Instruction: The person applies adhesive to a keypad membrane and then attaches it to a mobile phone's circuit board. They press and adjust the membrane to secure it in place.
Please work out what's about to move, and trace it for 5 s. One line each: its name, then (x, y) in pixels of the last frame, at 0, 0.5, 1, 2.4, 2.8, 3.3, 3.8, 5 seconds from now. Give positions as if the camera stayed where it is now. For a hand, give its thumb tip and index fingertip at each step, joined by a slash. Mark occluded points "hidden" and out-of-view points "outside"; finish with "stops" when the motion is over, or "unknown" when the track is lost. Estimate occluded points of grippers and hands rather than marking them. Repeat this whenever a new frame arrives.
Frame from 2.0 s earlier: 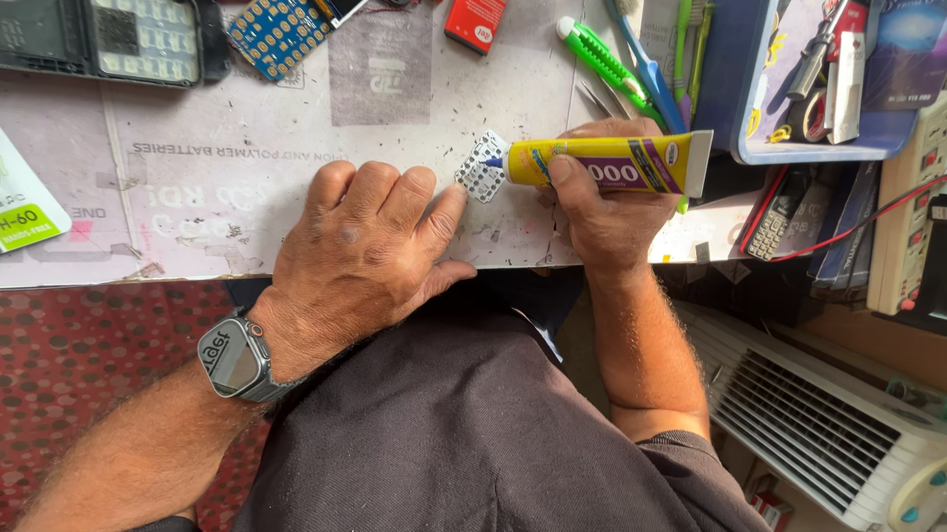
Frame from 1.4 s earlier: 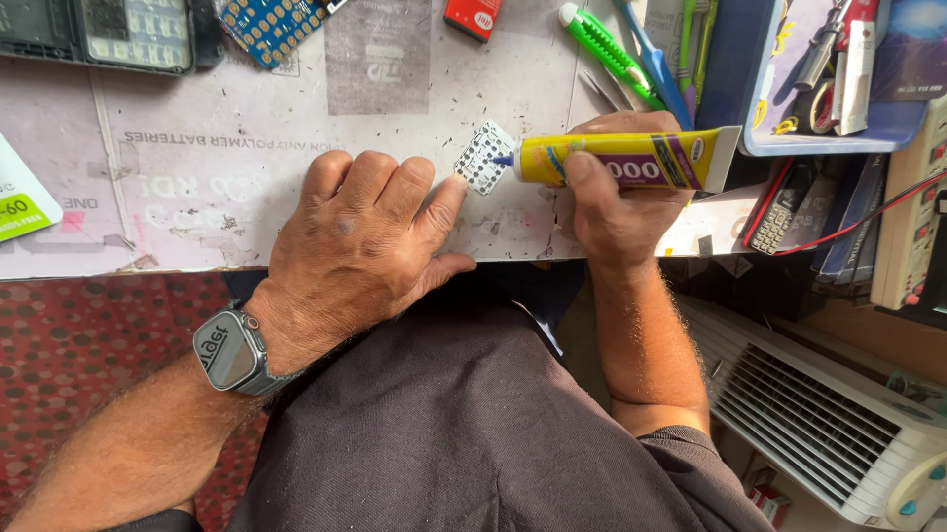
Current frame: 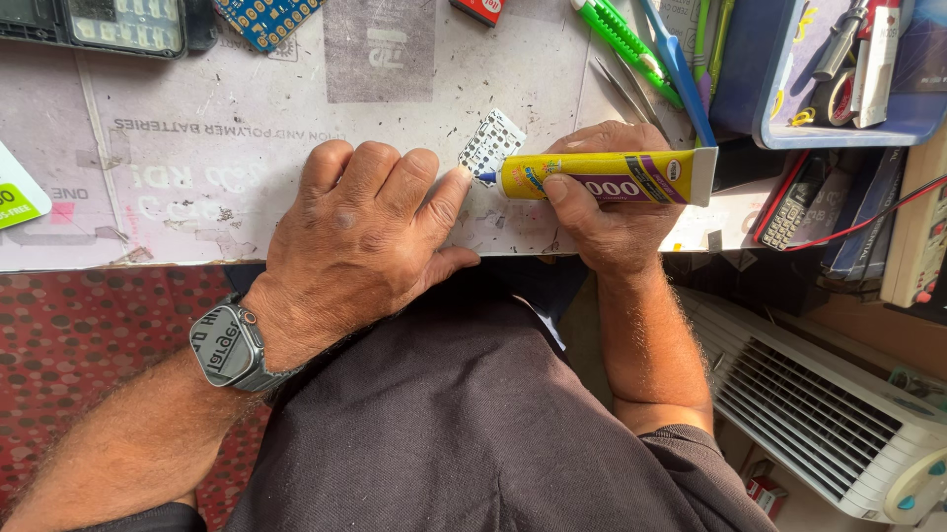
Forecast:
yellow T-7000 glue tube: (607, 177) (606, 176) (611, 177) (623, 160) (634, 155) (628, 153) (629, 152) (631, 130)
right hand: (553, 179)/(582, 152) (552, 177)/(580, 149) (558, 176)/(587, 151) (573, 155)/(604, 132) (587, 147)/(616, 126) (580, 147)/(605, 129) (583, 144)/(607, 126) (585, 117)/(611, 98)

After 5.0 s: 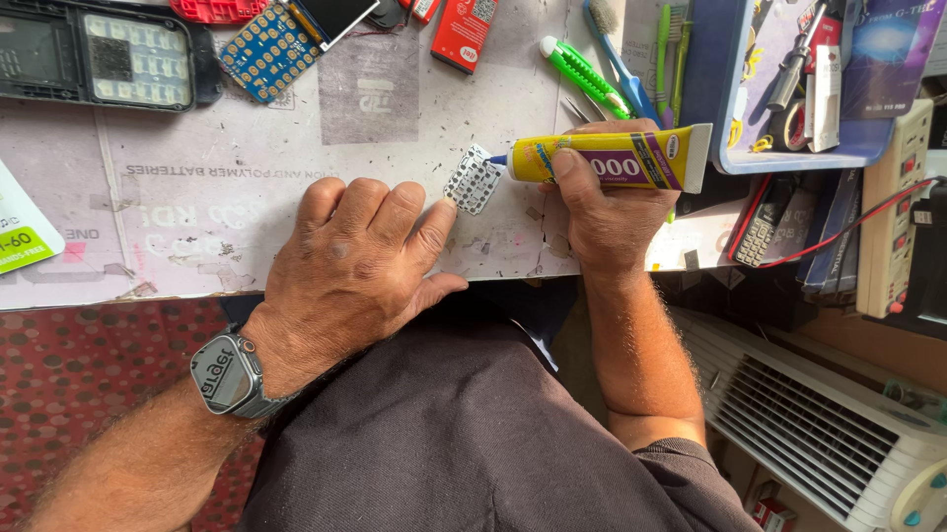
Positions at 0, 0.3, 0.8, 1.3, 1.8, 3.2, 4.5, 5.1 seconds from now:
yellow T-7000 glue tube: (607, 160) (610, 160) (615, 166) (620, 171) (616, 172) (608, 185) (615, 184) (628, 188)
right hand: (563, 149)/(586, 132) (567, 154)/(590, 137) (571, 158)/(597, 141) (576, 163)/(600, 146) (575, 168)/(599, 152) (561, 182)/(589, 163) (566, 175)/(594, 160) (585, 180)/(615, 164)

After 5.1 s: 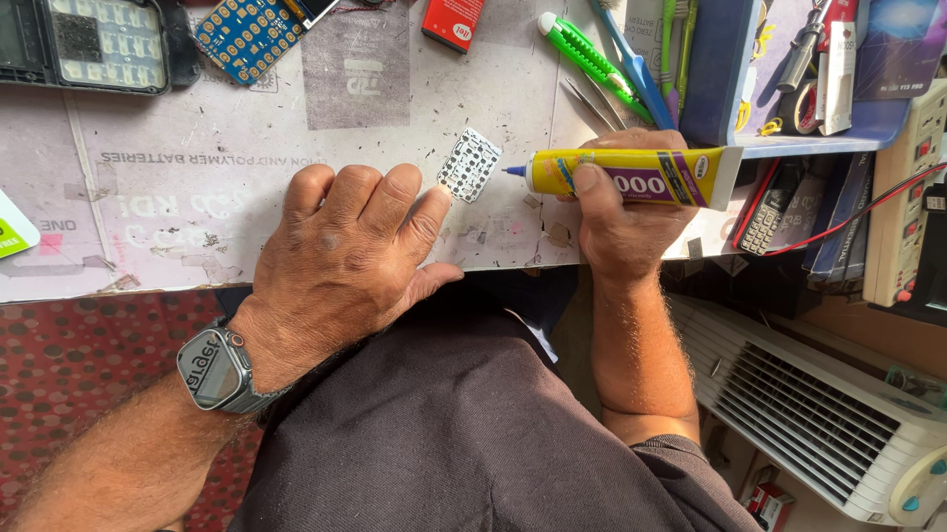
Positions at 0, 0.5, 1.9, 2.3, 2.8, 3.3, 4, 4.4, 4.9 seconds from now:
yellow T-7000 glue tube: (630, 174) (623, 180) (603, 202) (601, 203) (608, 196) (612, 191) (617, 185) (618, 181) (622, 178)
right hand: (585, 166)/(617, 149) (578, 176)/(610, 157) (549, 198)/(577, 178) (550, 199)/(579, 180) (558, 190)/(586, 173) (562, 183)/(595, 166) (569, 176)/(600, 159) (571, 172)/(601, 153) (576, 170)/(604, 152)

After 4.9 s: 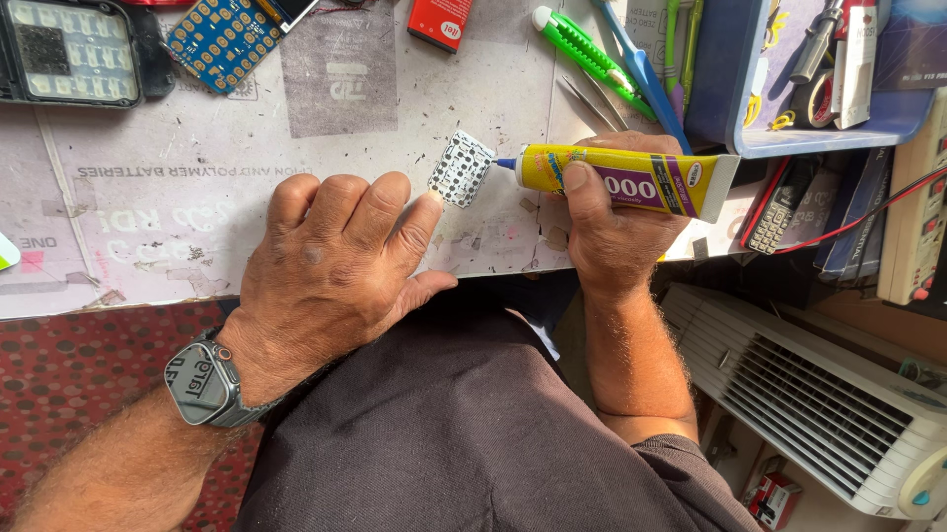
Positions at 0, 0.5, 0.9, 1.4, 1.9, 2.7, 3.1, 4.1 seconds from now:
yellow T-7000 glue tube: (624, 177) (632, 173) (667, 187) (761, 274) (743, 287) (734, 285) (674, 280) (658, 282)
small white glue cap: hidden hidden hidden (596, 136) hidden hidden (570, 292) (565, 291)
left hand: (446, 287)/(426, 197) (448, 287)/(428, 196) (443, 281)/(429, 202) (406, 233)/(378, 245) (576, 142)/(572, 128) (594, 257)/(603, 234) (561, 298)/(555, 262) (555, 293)/(559, 260)
right hand: (576, 169)/(605, 150) (591, 161)/(617, 141) (638, 169)/(666, 136) (766, 270)/(741, 229) (700, 261)/(696, 221) (672, 251)/(653, 200) (625, 236)/(584, 202) (611, 233)/(575, 203)

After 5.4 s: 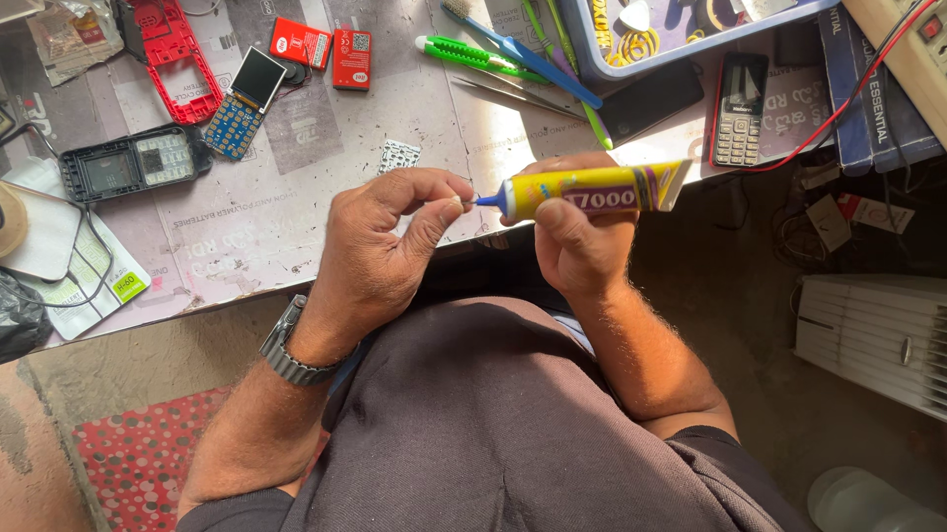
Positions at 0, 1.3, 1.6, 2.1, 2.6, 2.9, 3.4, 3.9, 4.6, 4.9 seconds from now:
yellow T-7000 glue tube: (586, 192) (598, 160) (558, 58) (479, 21) stops
blue phone circuit board with screen: (244, 103) (244, 103) (244, 103) (244, 103) (244, 103) (244, 103) (260, 78) (245, 84) (260, 120) (235, 127)
small white glue cap: (465, 204) (550, 242) (535, 209) (509, 149) (479, 84) stops
left hand: (462, 208)/(462, 196) (436, 236)/(414, 199) (336, 191)/(321, 212) (318, 179)/(271, 180) (310, 119)/(263, 74) (299, 94)/(283, 62) (291, 96)/(276, 73) (290, 91)/(271, 65) (309, 87)/(293, 68) (307, 73)/(296, 66)
right hand: (551, 212)/(556, 170) (557, 207)/(572, 175) (570, 103)/(583, 41) (499, 151)/(495, 115) (457, 159)/(444, 121) (471, 184)/(461, 146) (470, 201)/(462, 161) (458, 203)/(449, 163) (329, 183)/(327, 147) (321, 126)/(334, 121)

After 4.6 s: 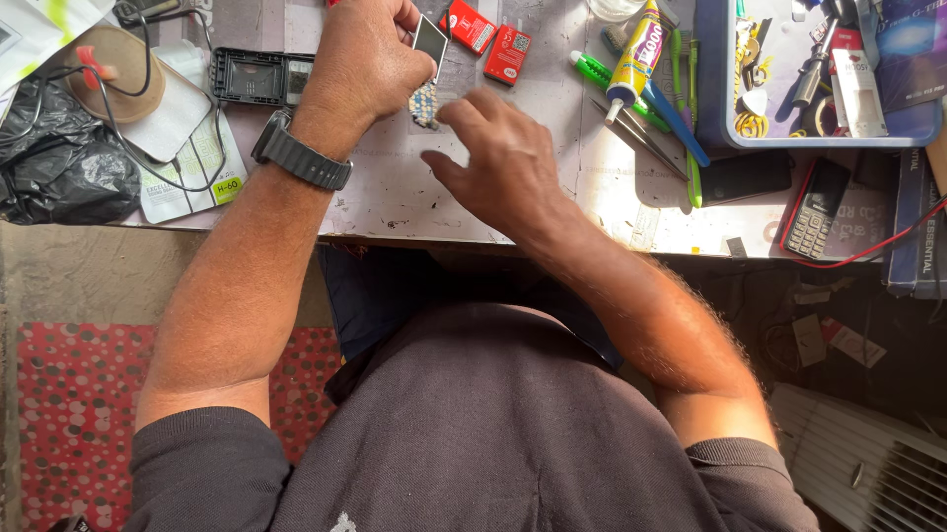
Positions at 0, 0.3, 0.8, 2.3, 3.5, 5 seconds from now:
white keypad membrane: (512, 163) (512, 163) (512, 163) (512, 163) (512, 163) (484, 220)
blue phone circuit board with screen: (426, 74) (424, 71) (405, 78) (391, 107) (380, 105) (387, 119)
left hand: (432, 64)/(426, 43) (439, 52)/(431, 42) (414, 83)/(454, 123) (408, 111)/(441, 107) (406, 117)/(438, 101) (399, 113)/(433, 103)
right hand: (428, 154)/(444, 121) (440, 101)/(457, 101) (462, 102)/(469, 92) (570, 173)/(559, 113) (571, 195)/(570, 138) (485, 262)/(501, 257)

